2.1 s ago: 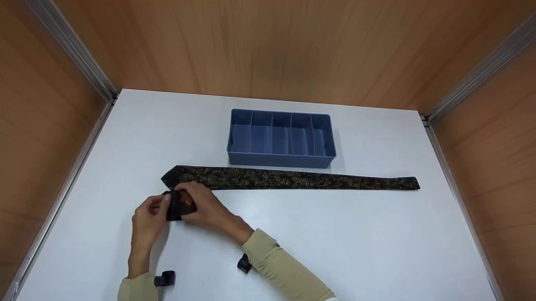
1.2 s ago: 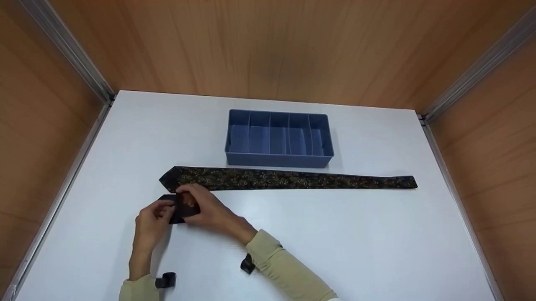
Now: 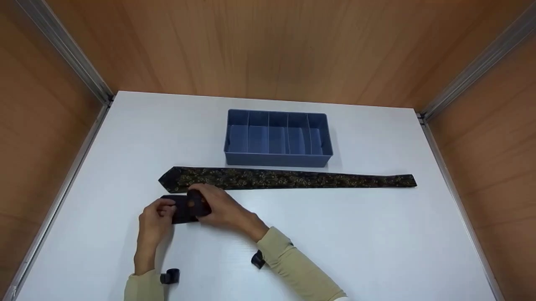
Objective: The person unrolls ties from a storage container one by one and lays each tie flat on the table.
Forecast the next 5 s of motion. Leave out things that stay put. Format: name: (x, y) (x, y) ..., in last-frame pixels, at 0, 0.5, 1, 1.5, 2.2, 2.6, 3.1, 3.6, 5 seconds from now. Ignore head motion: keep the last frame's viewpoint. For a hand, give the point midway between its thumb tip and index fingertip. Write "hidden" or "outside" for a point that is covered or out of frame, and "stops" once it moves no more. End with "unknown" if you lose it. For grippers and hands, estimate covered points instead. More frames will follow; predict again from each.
dark purple tie with orange flowers: (187, 207) (188, 207) (190, 207) (192, 207) (194, 207) (196, 207) (199, 206) (201, 206) (209, 205)
right hand: (190, 203) (193, 202) (197, 201) (201, 201) (205, 202) (208, 202) (215, 201) (218, 201) (233, 200)

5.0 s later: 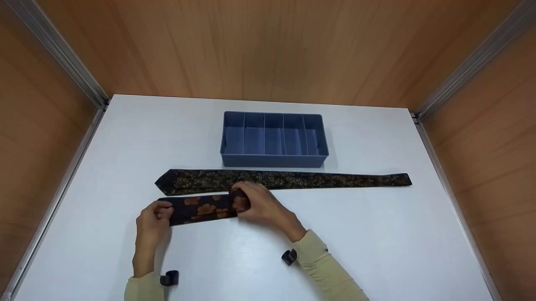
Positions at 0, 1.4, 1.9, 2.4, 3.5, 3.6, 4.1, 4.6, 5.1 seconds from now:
dark purple tie with orange flowers: (206, 207) (215, 207) (218, 207) (221, 206) (226, 206) (227, 206) (230, 205) (233, 206) (235, 205)
right hand: (230, 202) (250, 201) (256, 202) (261, 202) (274, 202) (276, 202) (283, 201) (288, 202) (295, 202)

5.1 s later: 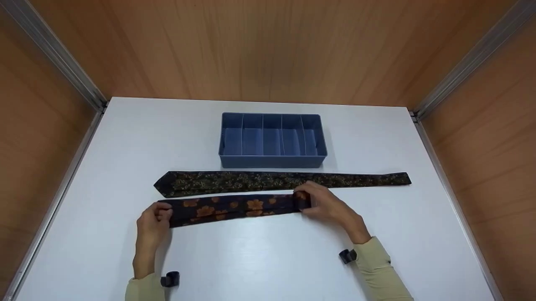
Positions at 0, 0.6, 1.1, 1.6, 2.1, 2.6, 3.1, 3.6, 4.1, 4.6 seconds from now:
dark purple tie with orange flowers: (234, 207) (239, 206) (242, 206) (245, 206) (248, 206) (252, 206) (255, 206) (257, 205) (260, 205) (262, 205)
right hand: (294, 202) (302, 202) (310, 202) (316, 203) (322, 201) (328, 202) (335, 200) (341, 200) (345, 198) (350, 199)

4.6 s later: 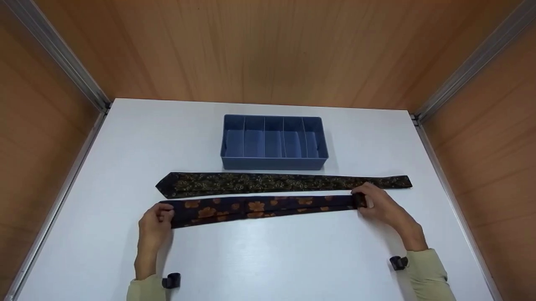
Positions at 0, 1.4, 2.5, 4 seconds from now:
dark purple tie with orange flowers: (263, 207) (270, 207) (275, 206) (280, 206)
right hand: (351, 202) (368, 201) (377, 202) (389, 204)

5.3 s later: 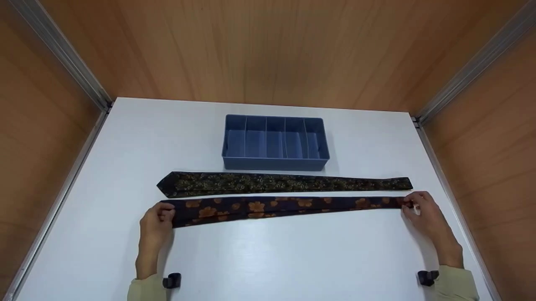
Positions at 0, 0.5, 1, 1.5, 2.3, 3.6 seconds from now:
left hand: (168, 211) (169, 211) (168, 211) (167, 209) (169, 195) (175, 175)
right hand: (400, 206) (400, 206) (401, 205) (404, 201) (406, 189) (394, 169)

